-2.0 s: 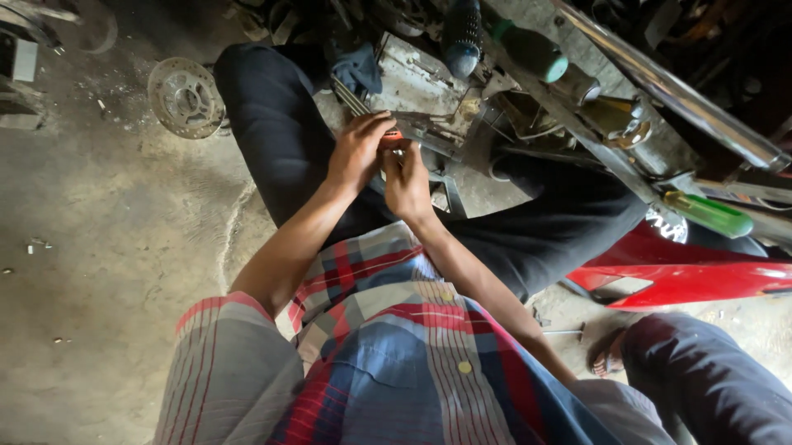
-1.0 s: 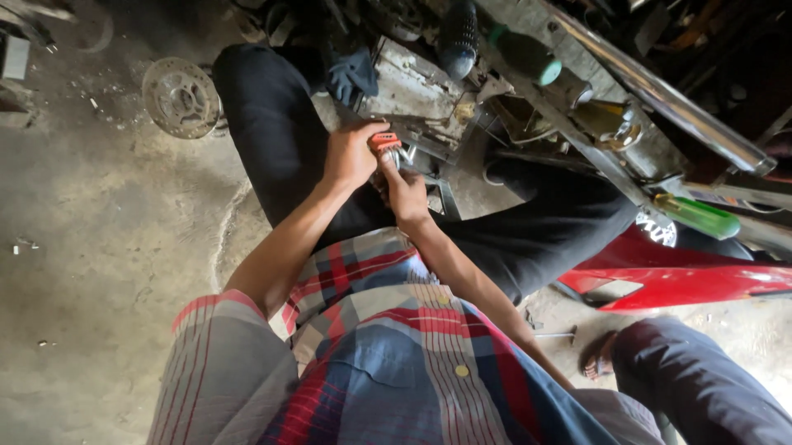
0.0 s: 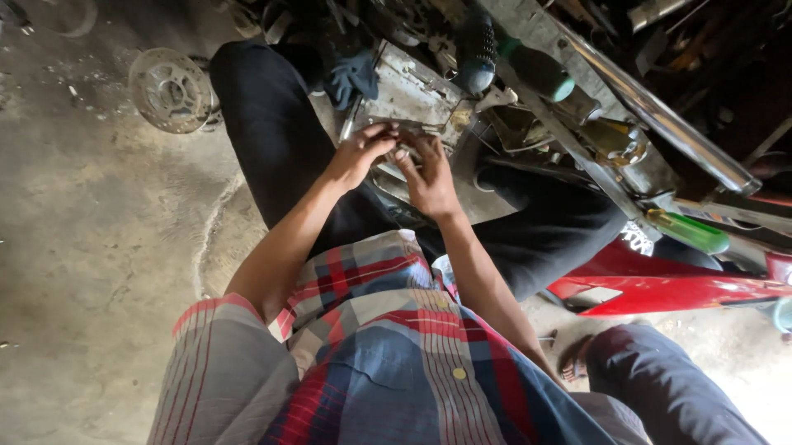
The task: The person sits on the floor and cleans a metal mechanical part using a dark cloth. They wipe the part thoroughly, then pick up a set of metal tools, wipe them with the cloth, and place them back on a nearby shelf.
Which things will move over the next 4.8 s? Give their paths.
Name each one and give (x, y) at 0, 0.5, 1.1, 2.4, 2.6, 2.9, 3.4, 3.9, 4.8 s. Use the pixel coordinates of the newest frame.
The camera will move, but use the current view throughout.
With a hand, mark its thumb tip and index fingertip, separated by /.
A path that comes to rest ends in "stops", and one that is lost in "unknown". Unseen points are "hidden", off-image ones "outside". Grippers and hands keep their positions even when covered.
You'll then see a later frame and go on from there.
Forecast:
hex key set in orange holder: (391, 143) (392, 146) (384, 145) (372, 159) (367, 156) (383, 161) (395, 168) (409, 181) (429, 173)
dark blue cloth: (353, 75) (353, 75) (353, 75) (399, 97) (416, 129) (413, 151) (413, 193) (414, 196) (448, 181)
left hand: (390, 143)/(399, 131) (396, 130)/(399, 120) (384, 130)/(388, 129) (353, 135)/(364, 119) (345, 133)/(357, 114) (367, 137)/(378, 117) (396, 131)/(396, 130) (433, 136)/(438, 151) (434, 174)/(423, 157)
right hand: (397, 156)/(399, 135) (424, 158)/(418, 136) (397, 95)/(394, 98) (438, 125)/(430, 112) (457, 173)/(450, 160) (437, 190)/(413, 180) (407, 195)/(425, 197) (406, 205)/(409, 196) (431, 190)/(438, 172)

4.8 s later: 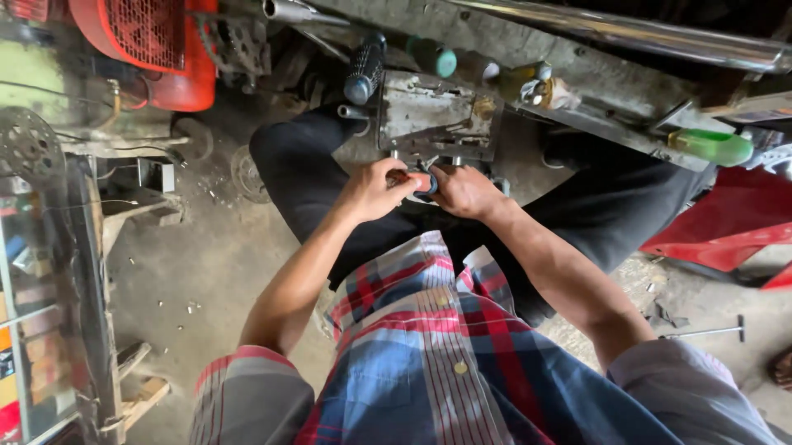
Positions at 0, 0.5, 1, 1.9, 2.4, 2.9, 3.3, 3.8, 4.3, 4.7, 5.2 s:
hex key set in orange holder: (418, 182) (400, 184) (384, 176) (344, 152) (323, 155) (351, 149) (370, 157) (392, 149) (391, 161) (420, 169) (426, 168)
dark blue cloth: (432, 183) (427, 183) (428, 197) (410, 194) (413, 196) (410, 186) (410, 169) (424, 168) (433, 139) (441, 149) (448, 149)
left hand: (415, 183)/(405, 171) (397, 199)/(400, 160) (374, 188)/(374, 132) (352, 148)/(356, 137) (308, 146)/(324, 132) (342, 137)/(358, 131) (370, 141)/(378, 141) (404, 158)/(395, 140) (400, 173)/(394, 158) (425, 192)/(429, 183) (416, 185)/(419, 182)
right hand: (430, 196)/(431, 176) (425, 198)/(429, 191) (423, 202)/(414, 198) (405, 196)/(409, 210) (411, 197)/(417, 204) (403, 196)/(402, 194) (404, 176)/(398, 174) (411, 166)/(407, 163) (434, 139)/(429, 140) (439, 138)/(428, 150) (445, 139)/(437, 137)

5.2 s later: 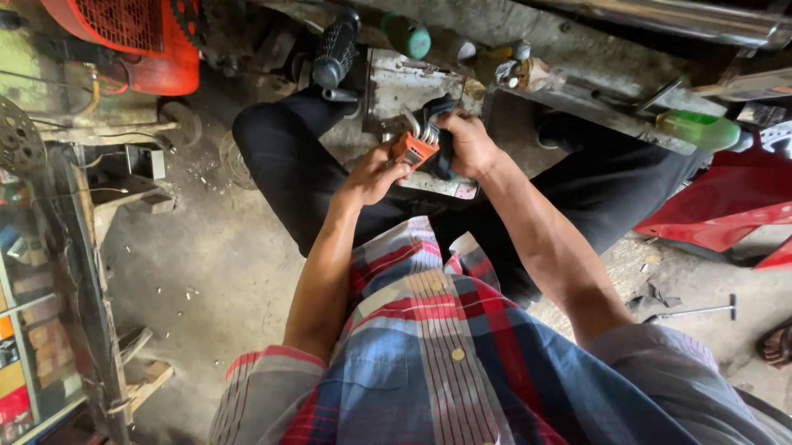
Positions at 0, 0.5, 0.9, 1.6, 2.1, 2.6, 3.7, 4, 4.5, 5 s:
hex key set in orange holder: (416, 150) (418, 150) (396, 147) (394, 151) (412, 160) (427, 164) (369, 129) (367, 132) (340, 127) (322, 119)
dark blue cloth: (439, 130) (439, 141) (431, 147) (430, 140) (433, 141) (430, 117) (414, 139) (407, 145) (407, 154) (399, 178)
left hand: (406, 167)/(410, 164) (412, 157)/(417, 168) (390, 148)/(411, 149) (384, 150)/(405, 151) (404, 160)/(416, 166) (421, 167)/(411, 159) (347, 112)/(370, 105) (333, 109)/(358, 101) (313, 114)/(328, 100) (293, 110)/(309, 96)
right hand: (435, 119)/(427, 118) (431, 122)/(422, 121) (426, 124)/(420, 125) (435, 115)/(425, 123) (437, 114)/(425, 131) (424, 131)/(423, 123) (419, 120)/(426, 108) (409, 133)/(401, 130) (407, 155)/(407, 138) (402, 185)/(375, 166)

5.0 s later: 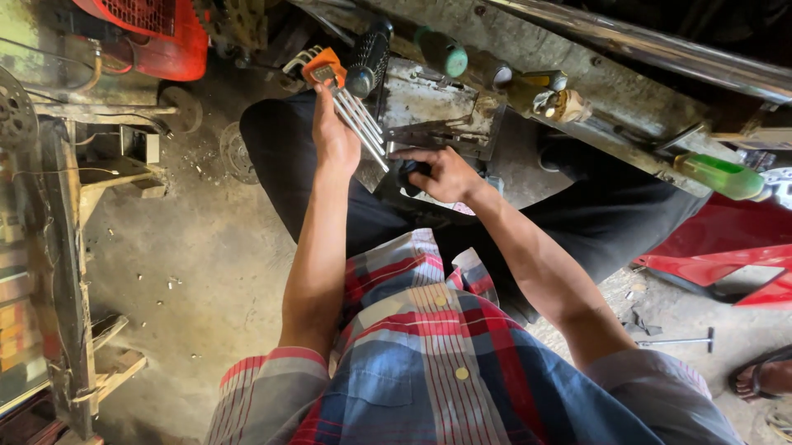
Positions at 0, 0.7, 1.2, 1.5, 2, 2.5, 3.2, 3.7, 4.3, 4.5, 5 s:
hex key set in orange holder: (344, 103) (353, 103) (354, 103) (348, 102) (356, 103) (363, 107) (361, 115) (400, 140) (415, 131) (408, 129) (368, 135)
dark blue cloth: (415, 174) (411, 189) (411, 184) (414, 189) (415, 185) (414, 176) (429, 137) (423, 142) (440, 147) (429, 151) (413, 162)
left hand: (317, 89)/(335, 77) (324, 92)/(343, 79) (327, 92)/(346, 80) (317, 87)/(340, 72) (327, 88)/(349, 75) (335, 95)/(353, 78) (335, 106)/(348, 84) (379, 123)/(393, 113) (404, 127)/(402, 117) (406, 132)/(404, 136) (357, 124)/(356, 120)
right hand: (417, 182)/(393, 158) (410, 192)/(387, 165) (418, 194)/(393, 161) (419, 198)/(391, 165) (419, 192)/(394, 155) (424, 191)/(404, 145) (443, 146)/(436, 109) (425, 149)/(430, 124) (428, 155)/(420, 148) (429, 152)/(432, 147) (415, 169)/(421, 157)

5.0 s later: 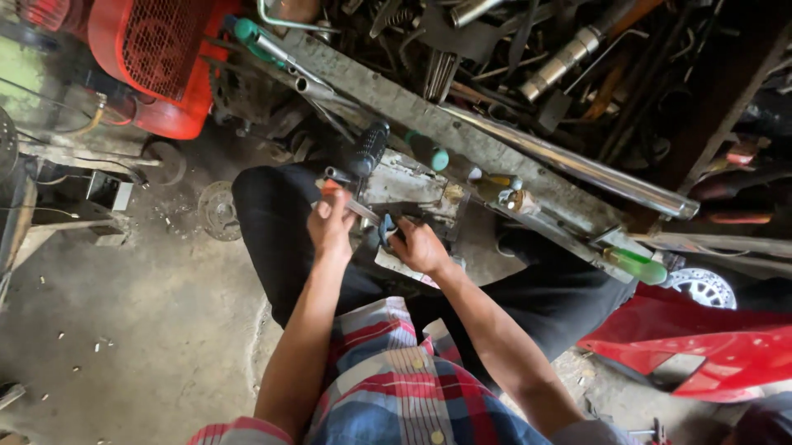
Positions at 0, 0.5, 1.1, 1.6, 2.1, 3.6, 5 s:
hex key set in orange holder: (349, 204) (307, 202) (295, 197) (299, 124) (289, 36) (332, 28) (386, 17)
dark blue cloth: (389, 231) (403, 234) (429, 233) (449, 251) (444, 254) (441, 252) (461, 214)
left hand: (340, 194)/(339, 190) (271, 202)/(279, 178) (239, 191)/(269, 163) (230, 117)/(254, 89) outside (311, 11)/(285, 6) (467, 237)/(460, 222)
right hand: (390, 238)/(395, 227) (408, 231)/(407, 241) (444, 238)/(435, 219) (463, 252)/(454, 233) (457, 250)/(451, 233) (448, 254)/(442, 238) (452, 237)/(462, 212)

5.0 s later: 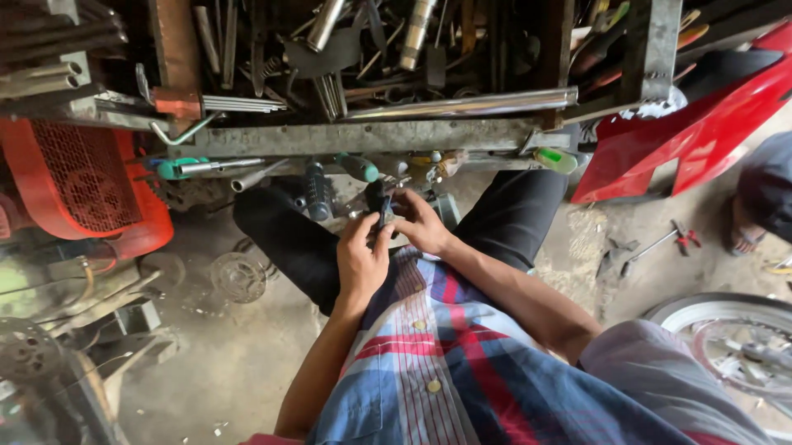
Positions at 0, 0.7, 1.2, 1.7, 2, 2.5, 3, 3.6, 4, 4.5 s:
dark blue cloth: (381, 204) (413, 207) (421, 211) hidden hidden hidden hidden (399, 205) (386, 187) (407, 196)
single silver hex key: (442, 19) (442, 19) (442, 19) (442, 19) (447, 5) outside (433, 0) (354, 190) (364, 210) (399, 206)
left hand: (392, 225)/(380, 215) (422, 229)/(422, 219) (442, 252)/(442, 225) outside outside/(446, 5) (449, 6)/(445, 14) (418, 25)/(406, 29) (343, 222)/(341, 215) (356, 221)/(354, 225) (386, 211)/(381, 215)
right hand: (391, 223)/(386, 196) (399, 222)/(395, 217) (394, 192)/(392, 200) (391, 188)/(387, 196) (416, 196)/(411, 204) (430, 210)/(421, 216) (394, 173)/(384, 178) (385, 194)/(376, 194) (388, 199)/(380, 195) (408, 198)/(398, 201)

